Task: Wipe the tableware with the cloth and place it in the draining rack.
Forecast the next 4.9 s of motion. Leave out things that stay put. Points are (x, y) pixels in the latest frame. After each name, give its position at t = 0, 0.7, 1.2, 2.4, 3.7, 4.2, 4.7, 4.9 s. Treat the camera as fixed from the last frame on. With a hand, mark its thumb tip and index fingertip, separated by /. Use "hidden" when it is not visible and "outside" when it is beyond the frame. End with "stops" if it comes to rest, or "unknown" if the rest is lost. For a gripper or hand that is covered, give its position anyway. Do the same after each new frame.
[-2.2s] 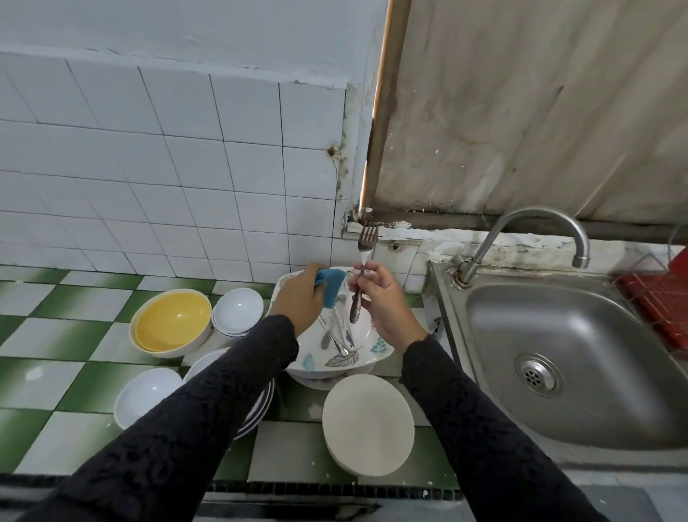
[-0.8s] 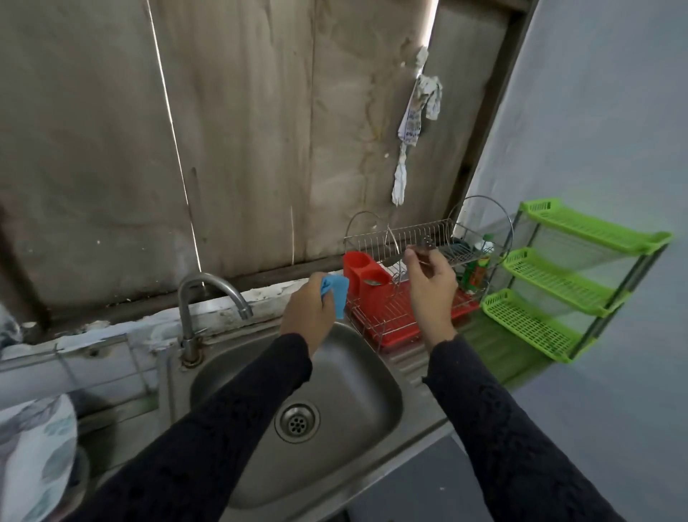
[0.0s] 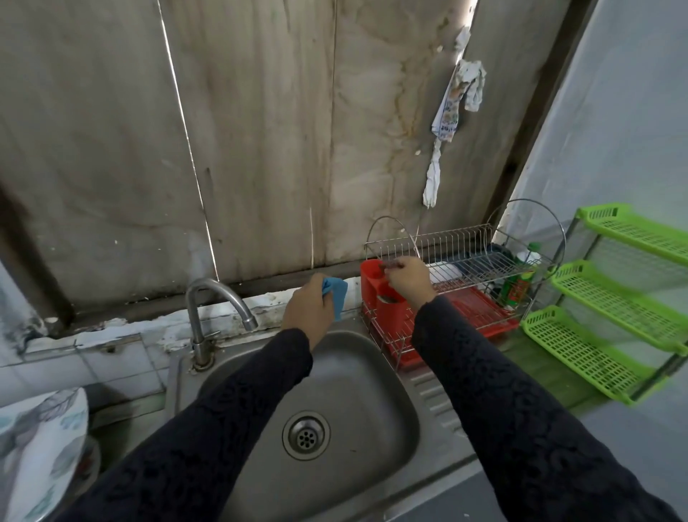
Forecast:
blue cloth: (335, 294) (260, 364) outside outside outside outside outside outside
left hand: (326, 292)/(327, 288) (245, 361)/(253, 342) outside outside outside outside outside outside
right hand: (392, 270)/(383, 272) (294, 297)/(290, 287) (54, 428)/(64, 417) outside/(2, 466) outside outside outside outside

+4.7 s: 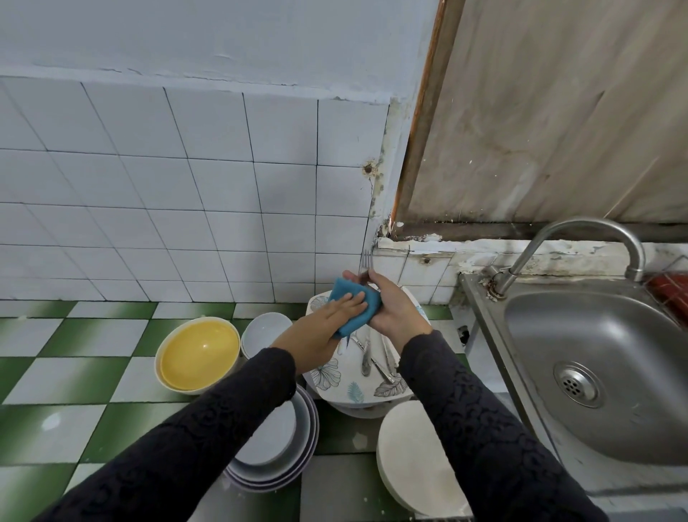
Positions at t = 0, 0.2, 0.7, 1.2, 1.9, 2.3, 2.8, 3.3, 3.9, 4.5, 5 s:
blue cloth: (356, 303) (353, 310) (338, 344) (337, 298) (361, 302) (362, 322) (331, 331) (361, 309) (351, 326) (339, 299) (350, 292)
metal fork: (361, 285) (363, 285) (389, 281) (372, 305) (374, 294) (371, 297) (385, 290) (381, 288) (380, 289) (370, 309) (368, 308)
left hand: (340, 328)/(362, 296) (336, 336)/(360, 304) (323, 335)/(334, 318) (332, 290)/(334, 296) (367, 309)/(373, 291) (367, 305)/(374, 299) (330, 309)/(333, 311) (371, 320)/(356, 282) (355, 316)/(358, 307) (327, 288)/(341, 285) (348, 307)/(360, 285)
right hand: (364, 271)/(359, 279) (363, 275)/(360, 279) (400, 259)/(391, 269) (383, 273)/(370, 276) (384, 281)/(373, 282) (385, 286)/(373, 282) (414, 264)/(402, 261) (393, 269)/(380, 276) (391, 270)/(377, 275) (386, 330)/(372, 281) (366, 306)/(364, 311)

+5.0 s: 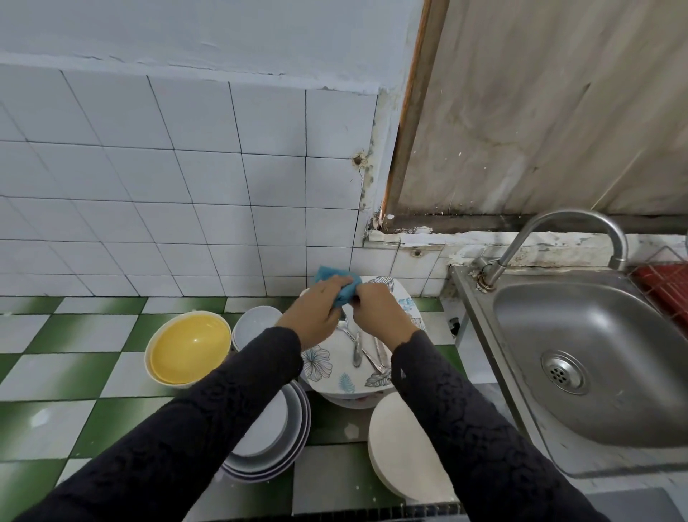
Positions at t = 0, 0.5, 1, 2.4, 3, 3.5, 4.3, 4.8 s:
blue cloth: (340, 284) (311, 281) (297, 305) outside outside outside (659, 358) (465, 385)
metal fork: (358, 299) (345, 304) (340, 306) outside outside outside hidden hidden
left hand: (338, 298)/(350, 277) (311, 300)/(317, 272) (294, 303)/(293, 301) outside outside outside (657, 369)/(648, 349) (460, 391)/(447, 380)
right hand: (357, 297)/(354, 303) (349, 303)/(347, 311) (333, 305)/(330, 306) outside outside outside outside/(687, 358) (537, 380)/(530, 367)

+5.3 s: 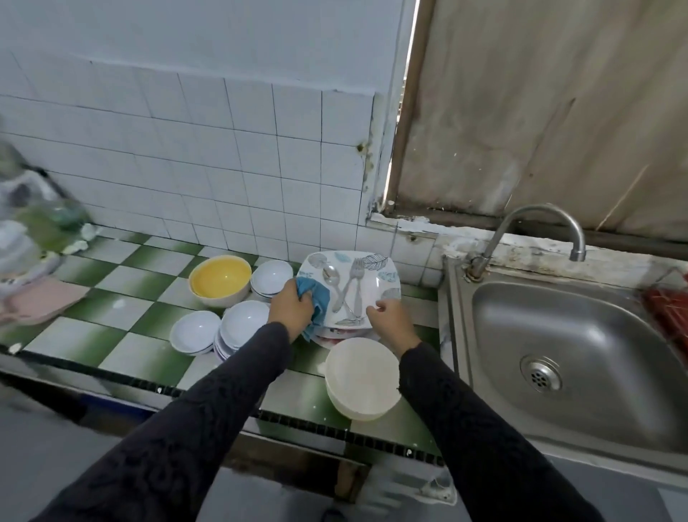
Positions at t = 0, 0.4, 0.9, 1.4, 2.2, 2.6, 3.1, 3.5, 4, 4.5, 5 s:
blue cloth: (314, 302) (317, 281) (314, 274) (314, 257) (328, 233) (327, 237) (323, 244) (319, 238) (322, 233) (315, 237) (309, 278)
metal fork: hidden hidden (363, 298) (368, 269) (338, 253) (337, 251) (332, 252) (331, 249) (330, 240) (318, 238) (311, 271)
left hand: (306, 290)/(304, 283) (310, 268)/(313, 268) (302, 268)/(308, 268) (312, 245)/(313, 253) (322, 251)/(336, 226) (318, 251)/(336, 228) (316, 238)/(324, 239) (311, 235)/(319, 236) (316, 231)/(325, 229) (318, 231)/(322, 232) (312, 277)/(312, 274)
right hand: (371, 312)/(379, 312) (367, 286)/(369, 295) (361, 282)/(367, 281) (369, 275)/(366, 270) (340, 263)/(334, 253) (338, 264)/(330, 252) (335, 256)/(326, 255) (333, 256)/(324, 256) (328, 243)/(332, 247) (321, 240)/(333, 245) (347, 205)/(340, 206)

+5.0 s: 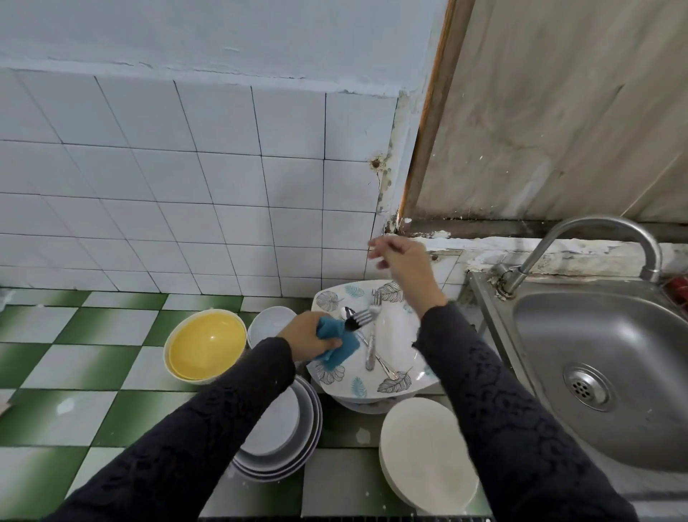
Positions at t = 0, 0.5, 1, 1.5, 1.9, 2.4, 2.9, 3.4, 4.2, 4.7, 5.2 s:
blue cloth: (337, 340) (337, 317) (325, 320) (347, 299) (354, 294) (344, 306) (343, 295) (344, 308) (322, 333) (328, 299) (312, 283)
metal fork: (338, 330) (335, 313) (354, 293) (364, 285) (361, 286) (353, 285) (358, 294) (364, 298) (384, 289) (350, 311) (371, 290)
left hand: (340, 340)/(338, 334) (342, 314)/(342, 306) (329, 315)/(330, 311) (348, 314)/(347, 284) (349, 300)/(357, 280) (339, 303)/(347, 298) (342, 302)/(342, 289) (348, 326)/(348, 288) (323, 319)/(326, 317) (319, 297)/(329, 286) (310, 283)/(312, 276)
right hand: (378, 245)/(368, 247) (350, 288)/(348, 293) (379, 260)/(378, 272) (390, 277)/(387, 289) (373, 267)/(373, 285) (367, 269)/(361, 272) (375, 283)/(366, 298) (386, 288)/(379, 292) (391, 275)/(381, 287) (351, 314)/(355, 316) (369, 291)/(358, 285)

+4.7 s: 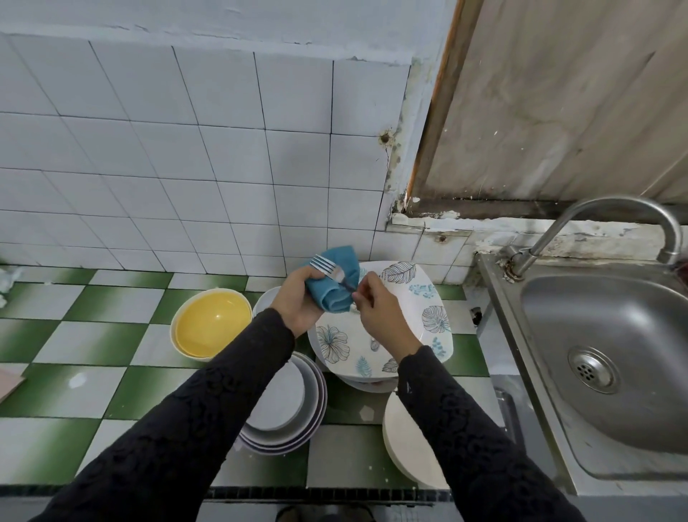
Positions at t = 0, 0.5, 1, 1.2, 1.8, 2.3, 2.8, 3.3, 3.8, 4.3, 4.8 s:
blue cloth: (334, 279) (317, 263) (324, 266) (337, 283) (368, 307) (491, 327) outside outside outside outside outside
metal fork: (356, 292) (378, 270) (381, 293) (385, 301) (412, 312) (540, 339) outside outside outside outside outside
left hand: (325, 277)/(335, 266) (316, 263)/(318, 256) (324, 266)/(324, 261) (341, 278)/(335, 274) (363, 327)/(370, 296) (470, 338)/(490, 315) outside outside outside outside outside
right hand: (357, 294)/(362, 297) (376, 271)/(365, 265) (383, 295)/(372, 282) (393, 293)/(385, 291) (407, 314)/(407, 313) (537, 332)/(537, 331) outside outside outside outside outside

